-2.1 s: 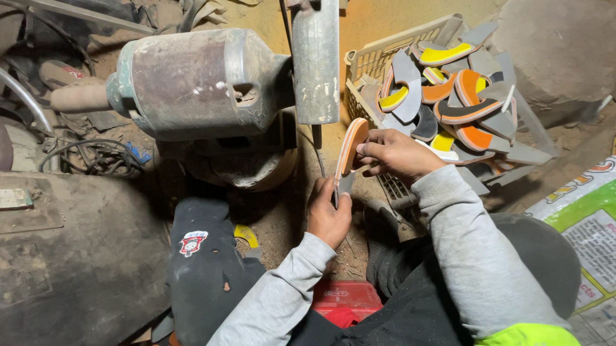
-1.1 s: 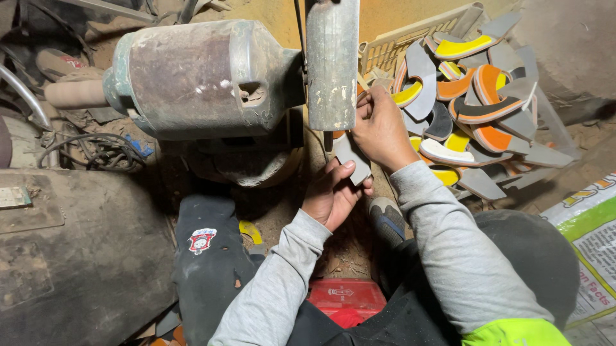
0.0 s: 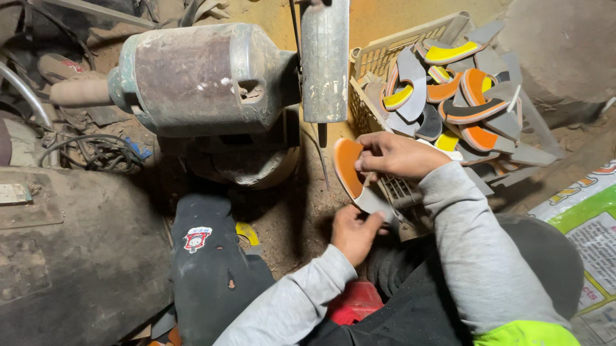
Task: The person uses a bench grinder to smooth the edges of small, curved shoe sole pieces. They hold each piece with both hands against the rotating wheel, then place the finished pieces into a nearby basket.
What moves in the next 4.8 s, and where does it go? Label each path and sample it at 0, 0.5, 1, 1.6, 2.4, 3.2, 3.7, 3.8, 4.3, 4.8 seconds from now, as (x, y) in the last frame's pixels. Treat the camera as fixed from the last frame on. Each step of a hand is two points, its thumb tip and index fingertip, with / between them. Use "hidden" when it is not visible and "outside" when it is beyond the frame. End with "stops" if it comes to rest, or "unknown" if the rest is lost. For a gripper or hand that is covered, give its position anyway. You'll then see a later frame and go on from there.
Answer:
orange and grey curved sole piece: (356, 187) (347, 160) (342, 144) (344, 143) (338, 141) (361, 167) (339, 153) (340, 147) (338, 136) (360, 176)
left hand: (383, 212)/(388, 206) (389, 183)/(392, 175) (408, 146)/(415, 138) (385, 179)/(392, 170) (342, 156)/(347, 158) (377, 195)/(378, 194) (360, 171)/(368, 174) (360, 165)/(365, 168) (352, 143)/(356, 150) (392, 197)/(390, 199)
right hand: (360, 163)/(352, 153) (350, 154)/(352, 142) (351, 143)/(351, 124) (348, 133)/(360, 122) (335, 105)/(348, 108) (371, 150)/(358, 137) (343, 129)/(353, 126) (343, 124)/(353, 117) (345, 101)/(354, 91) (364, 164)/(348, 143)

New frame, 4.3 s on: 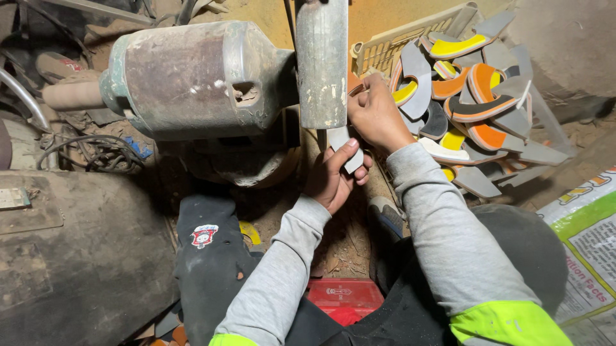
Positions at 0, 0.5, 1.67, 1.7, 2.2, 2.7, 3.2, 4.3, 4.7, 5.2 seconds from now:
orange and grey curved sole piece: (340, 135) (363, 176) (339, 138) (339, 139) (348, 156) (341, 172) (335, 159) (367, 161) (365, 158) (345, 158)
left hand: (354, 142)/(358, 149) (395, 196)/(394, 199) (360, 158)/(360, 164) (359, 157)/(359, 162) (388, 185)/(385, 205) (331, 199)/(324, 192) (330, 191)/(317, 174) (381, 176)/(393, 173) (378, 173)/(391, 172) (339, 189)/(333, 181)
right hand: (347, 98)/(355, 87) (366, 165)/(349, 142) (339, 109)/(346, 90) (339, 108)/(347, 88) (342, 137)/(340, 105) (368, 178)/(367, 158) (366, 169)/(376, 156) (342, 119)/(342, 127) (340, 115)/(335, 111) (357, 160)/(352, 134)

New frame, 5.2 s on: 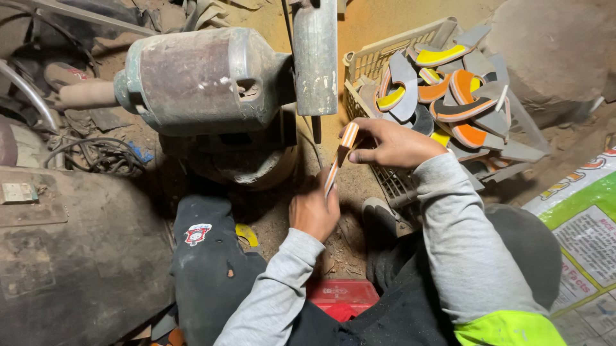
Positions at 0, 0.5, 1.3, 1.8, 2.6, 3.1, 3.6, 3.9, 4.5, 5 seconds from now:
orange and grey curved sole piece: (339, 159) (332, 143) (326, 141) (324, 150) (314, 169) (328, 143) (326, 142) (326, 142) (321, 152) (313, 161)
left hand: (334, 188)/(328, 182) (330, 164)/(323, 158) (324, 161)/(319, 158) (316, 172)/(313, 161) (291, 189)/(290, 187) (324, 168)/(317, 161) (324, 163)/(318, 156) (321, 164)/(317, 154) (309, 173)/(304, 168) (289, 175)/(288, 180)
right hand: (350, 159)/(345, 136) (340, 134)/(348, 119) (334, 133)/(339, 115) (330, 138)/(337, 118) (322, 166)/(329, 156) (339, 136)/(351, 110) (337, 129)/(349, 105) (334, 130)/(348, 106) (331, 140)/(344, 118) (324, 152)/(340, 136)

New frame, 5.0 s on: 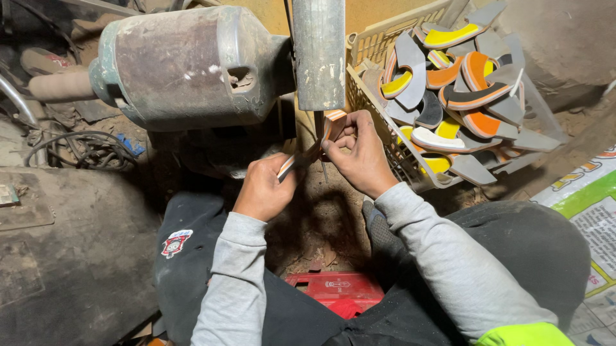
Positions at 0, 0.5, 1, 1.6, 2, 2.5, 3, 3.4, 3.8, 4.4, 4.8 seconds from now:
orange and grey curved sole piece: (314, 153) (311, 157) (317, 151) (327, 144) (328, 131) (313, 152) (330, 162) (330, 140) (330, 140) (323, 144) (316, 152)
left hand: (289, 169)/(288, 174) (289, 172)/(291, 169) (298, 190)/(294, 163) (317, 175)/(307, 158) (322, 156)/(316, 151) (290, 171)/(291, 171) (307, 173)/(310, 167) (302, 144)/(309, 138) (302, 144)/(309, 139) (292, 145)/(297, 140) (284, 148)/(287, 145)
right hand: (326, 143)/(342, 125) (323, 149)/(338, 133) (335, 151)/(339, 135) (342, 136)/(353, 112) (339, 120)/(353, 94) (326, 142)/(343, 123) (352, 137)/(353, 134) (347, 106)/(353, 107) (349, 106)/(356, 104) (339, 112)/(345, 116) (333, 131)/(340, 131)

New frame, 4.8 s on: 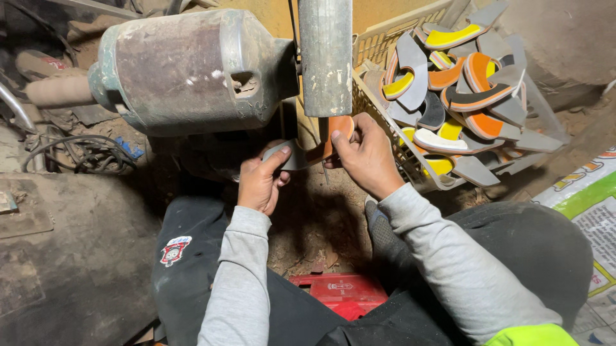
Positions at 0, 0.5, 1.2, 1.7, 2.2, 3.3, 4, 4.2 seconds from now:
orange and grey curved sole piece: (318, 154) (311, 159) (332, 140) (328, 145) (317, 155) (331, 144) stops
left hand: (285, 151)/(288, 147) (281, 160)/(276, 150) (302, 147)/(309, 141) (293, 150)/(298, 141) (282, 151)/(288, 150) (300, 153)/(305, 142) (300, 151)/(306, 141) (294, 154)/(298, 143)
right hand: (335, 133)/(342, 133) (342, 155)/(341, 153) (354, 104)/(367, 106) (344, 109)/(359, 117) (337, 133)/(345, 138) (358, 112)/(365, 117) (352, 103)/(367, 109) (348, 111)/(359, 117)

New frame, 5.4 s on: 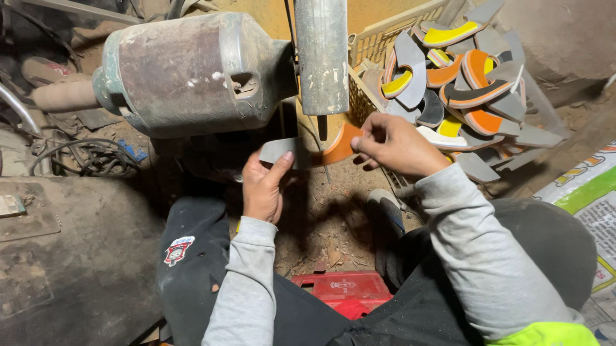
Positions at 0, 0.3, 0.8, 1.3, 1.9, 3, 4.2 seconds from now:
orange and grey curved sole piece: (322, 157) (331, 141) (331, 139) (318, 151) (303, 170) (334, 140) (307, 161)
left hand: (289, 154)/(284, 143) (301, 152)/(306, 142) (299, 146)/(308, 141) (288, 155)/(291, 148) (272, 160)/(274, 158) (305, 155)/(315, 144) (286, 171)/(284, 155)
right hand: (352, 141)/(365, 147) (354, 107)/(369, 110) (353, 101)/(369, 107) (342, 127)/(356, 133) (333, 159)/(350, 166) (363, 108)/(368, 102) (348, 158)/(351, 149)

